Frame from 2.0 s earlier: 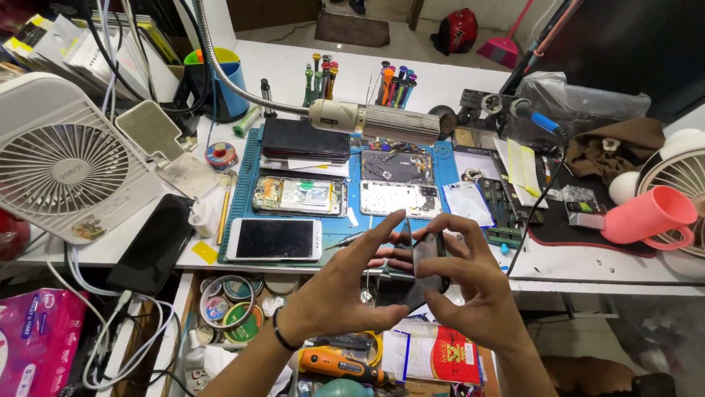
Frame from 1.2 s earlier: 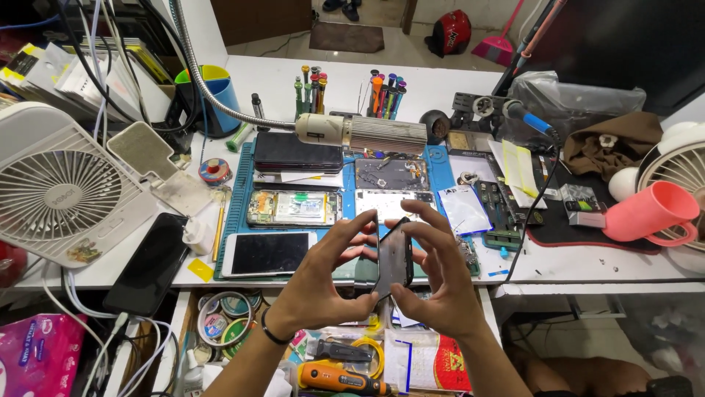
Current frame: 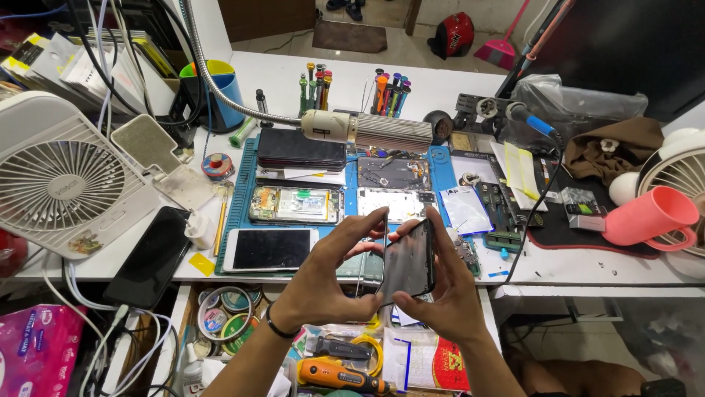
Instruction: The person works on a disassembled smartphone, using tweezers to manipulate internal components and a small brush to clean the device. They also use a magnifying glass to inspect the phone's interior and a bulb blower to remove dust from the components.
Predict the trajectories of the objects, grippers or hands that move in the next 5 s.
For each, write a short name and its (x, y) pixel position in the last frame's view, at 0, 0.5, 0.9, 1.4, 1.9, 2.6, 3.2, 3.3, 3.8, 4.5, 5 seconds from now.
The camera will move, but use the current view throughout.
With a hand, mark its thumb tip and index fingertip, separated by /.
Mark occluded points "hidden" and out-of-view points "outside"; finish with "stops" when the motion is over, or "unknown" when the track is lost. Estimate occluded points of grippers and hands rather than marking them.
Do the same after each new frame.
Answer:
disassembled smartphone with loose screen: (405, 262) (407, 265) (408, 266) (410, 269) (410, 277) (398, 280) (395, 286) (396, 285) (390, 298) (387, 324) (387, 328)
left hand: (378, 294)/(386, 210) (379, 295)/(386, 210) (374, 293)/(383, 210) (373, 294)/(382, 210) (378, 304)/(384, 217) (395, 304)/(385, 236) (396, 300)/(384, 237) (395, 304)/(383, 237) (385, 299)/(380, 245) (390, 317)/(394, 258) (389, 319)/(399, 259)
right hand: (396, 293)/(431, 210) (399, 291)/(433, 208) (403, 292)/(438, 209) (409, 294)/(443, 212) (403, 306)/(435, 225) (406, 294)/(424, 224) (420, 281)/(418, 227) (420, 283)/(419, 227) (416, 280)/(414, 230) (426, 289)/(421, 287) (432, 300)/(421, 297)

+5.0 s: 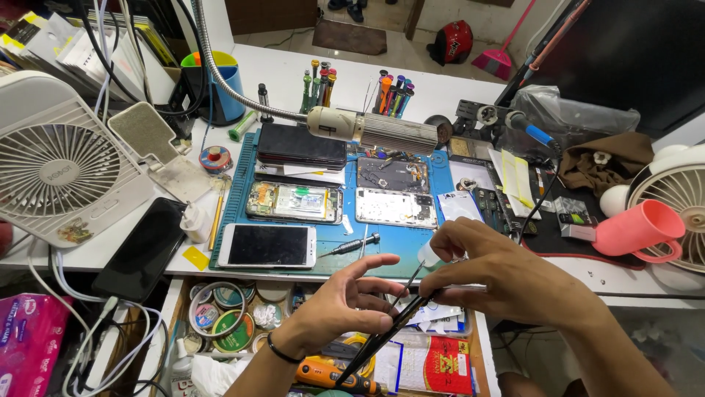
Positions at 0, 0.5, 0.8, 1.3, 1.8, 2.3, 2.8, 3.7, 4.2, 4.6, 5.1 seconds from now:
disassembled smartphone with loose screen: (388, 329) (385, 329) (384, 322) (385, 317) (384, 294) (396, 290) (408, 290) (349, 318) (350, 316) (355, 308) (358, 302)
teal rubber bulb blower: (335, 394) (335, 394) (335, 394) (335, 394) (335, 394) (335, 394) (335, 394) outside (221, 337) (279, 321) (344, 287)
left hand: (390, 319)/(399, 260) (387, 321)/(399, 262) (381, 315)/(398, 264) (372, 314)/(396, 264) (379, 300)/(373, 257) (388, 311)/(384, 268) (235, 339)/(234, 309) outside/(340, 395) (145, 369)/(212, 306) (264, 366)/(216, 284) (326, 306)/(313, 274)
right hand: (435, 301)/(423, 298) (432, 307)/(418, 296) (432, 301)/(407, 291) (435, 303)/(405, 264) (388, 331)/(398, 260) (386, 329)/(404, 259) (396, 331)/(422, 260) (352, 365)/(372, 293) (358, 363)/(375, 288) (365, 348)/(379, 282) (363, 345)/(383, 279)

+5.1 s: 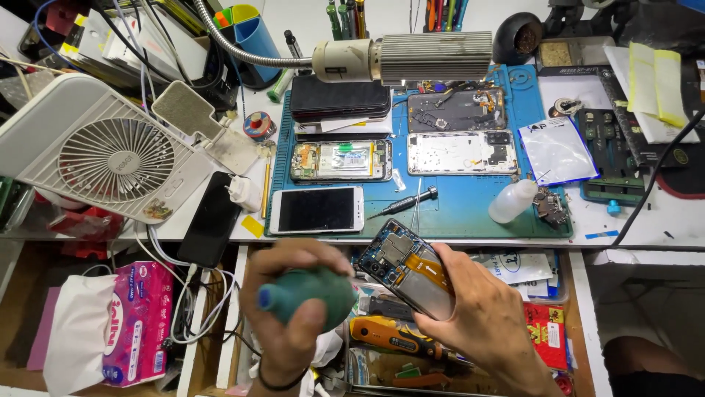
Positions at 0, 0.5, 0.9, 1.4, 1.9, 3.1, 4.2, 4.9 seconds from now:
disassembled smartphone with loose screen: (408, 270) (413, 272) (413, 270) (413, 269) (414, 269) (452, 246) (438, 248) (436, 248)
teal rubber bulb blower: (308, 298) (352, 257) (353, 268) (349, 270) (347, 263) (378, 332) (492, 371) (492, 371)
yellow magnifying glass: (420, 320) (420, 320) (420, 320) (420, 320) (420, 320) (420, 320) (425, 337) (358, 330)
left hand: (317, 305)/(310, 262) (379, 240)/(355, 260) (368, 245)/(351, 273) (358, 247)/(337, 277) (360, 244)/(339, 261) (382, 331)/(387, 308) (421, 315)/(425, 312) (375, 332)/(367, 319)
right hand: (416, 316)/(437, 244) (417, 316)/(437, 243) (417, 315)/(437, 243) (418, 314)/(438, 244) (417, 315)/(440, 242) (443, 299)/(484, 224) (434, 292)/(471, 222) (434, 292)/(470, 223)

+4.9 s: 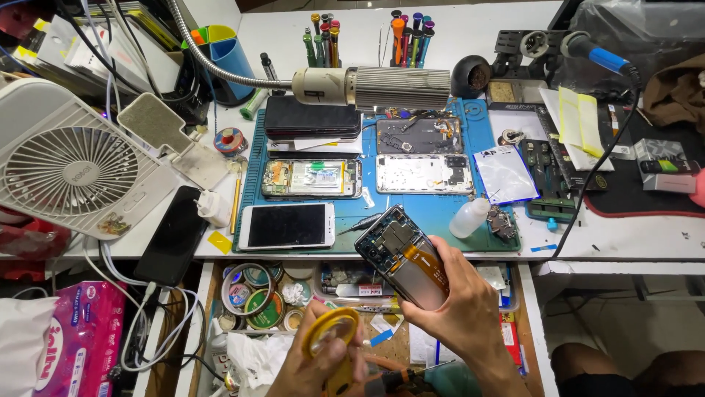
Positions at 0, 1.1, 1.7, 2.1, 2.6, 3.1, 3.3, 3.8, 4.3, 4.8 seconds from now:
disassembled smartphone with loose screen: (404, 259) (405, 258) (405, 260) (404, 261) (404, 260) (422, 245) (422, 242) (403, 252) (403, 253) (399, 261)
teal rubber bulb blower: (454, 378) (454, 378) (454, 378) (454, 378) (454, 378) (454, 378) (454, 378) (414, 371) (359, 361) (335, 251)
yellow magnifying glass: (334, 336) (370, 266) (368, 261) (366, 261) (369, 271) (363, 318) (370, 328) (376, 331) stops
left hand: (349, 339)/(341, 328) (355, 294)/(347, 257) (353, 285)/(339, 251) (350, 282)/(337, 253) (355, 295)/(338, 262) (346, 343)/(350, 333) (345, 343)/(354, 340) (470, 380)/(462, 379) (389, 396)/(382, 343) (384, 250)/(357, 231)
right hand: (403, 302)/(435, 235) (399, 293)/(428, 237) (401, 294)/(427, 239) (398, 299)/(428, 241) (399, 299)/(428, 240) (419, 287)/(448, 226) (417, 285)/(449, 222) (402, 294)/(431, 229) (401, 297)/(431, 229) (396, 302)/(421, 235)

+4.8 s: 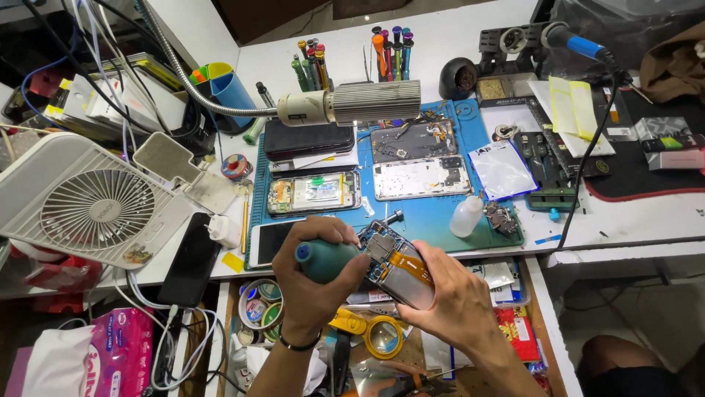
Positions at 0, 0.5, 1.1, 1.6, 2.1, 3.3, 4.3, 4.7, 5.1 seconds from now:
teal rubber bulb blower: (327, 260) (340, 261) (343, 269) (345, 267) (341, 270) (352, 274) (338, 271) (347, 274) (353, 268)
left hand: (367, 256)/(339, 240) (374, 260)/(354, 239) (375, 261)/(354, 262) (379, 265)/(361, 255) (375, 266)/(355, 252) (384, 267)/(369, 257) (370, 256)/(347, 262) (376, 259)/(354, 273) (383, 264)/(366, 250)

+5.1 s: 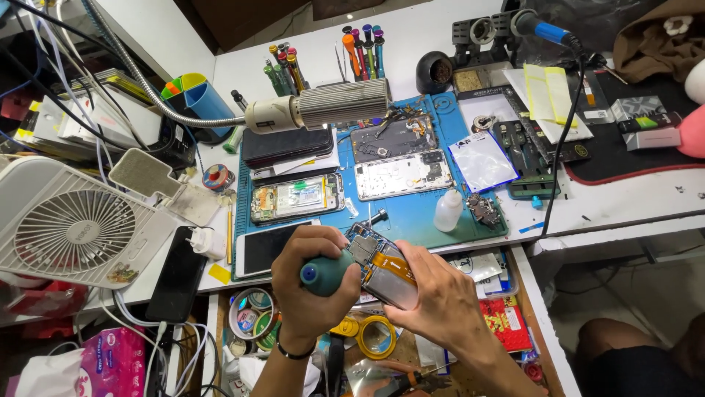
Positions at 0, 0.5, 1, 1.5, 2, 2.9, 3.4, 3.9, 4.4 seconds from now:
disassembled smartphone with loose screen: (380, 267) (381, 267) (381, 266) (381, 265) (378, 266) (390, 269) (395, 269) stops
teal rubber bulb blower: (324, 273) (324, 279) (319, 272) (318, 268) (307, 273) (388, 336) stops
left hand: (356, 266)/(337, 254) (354, 266)/(333, 271) (352, 264)/(334, 254) (349, 259)/(333, 250) (338, 263)/(318, 262) (374, 290)/(349, 228) (382, 290)/(372, 233) (385, 288)/(373, 237) (383, 297)/(362, 240)
right hand: (387, 305)/(400, 238) (386, 306)/(402, 238) (387, 305)/(401, 239) (385, 306)/(401, 237) (384, 307)/(401, 238) (388, 299)/(386, 242) (391, 308)/(385, 247) (398, 307)/(391, 243) (406, 312)/(397, 241)

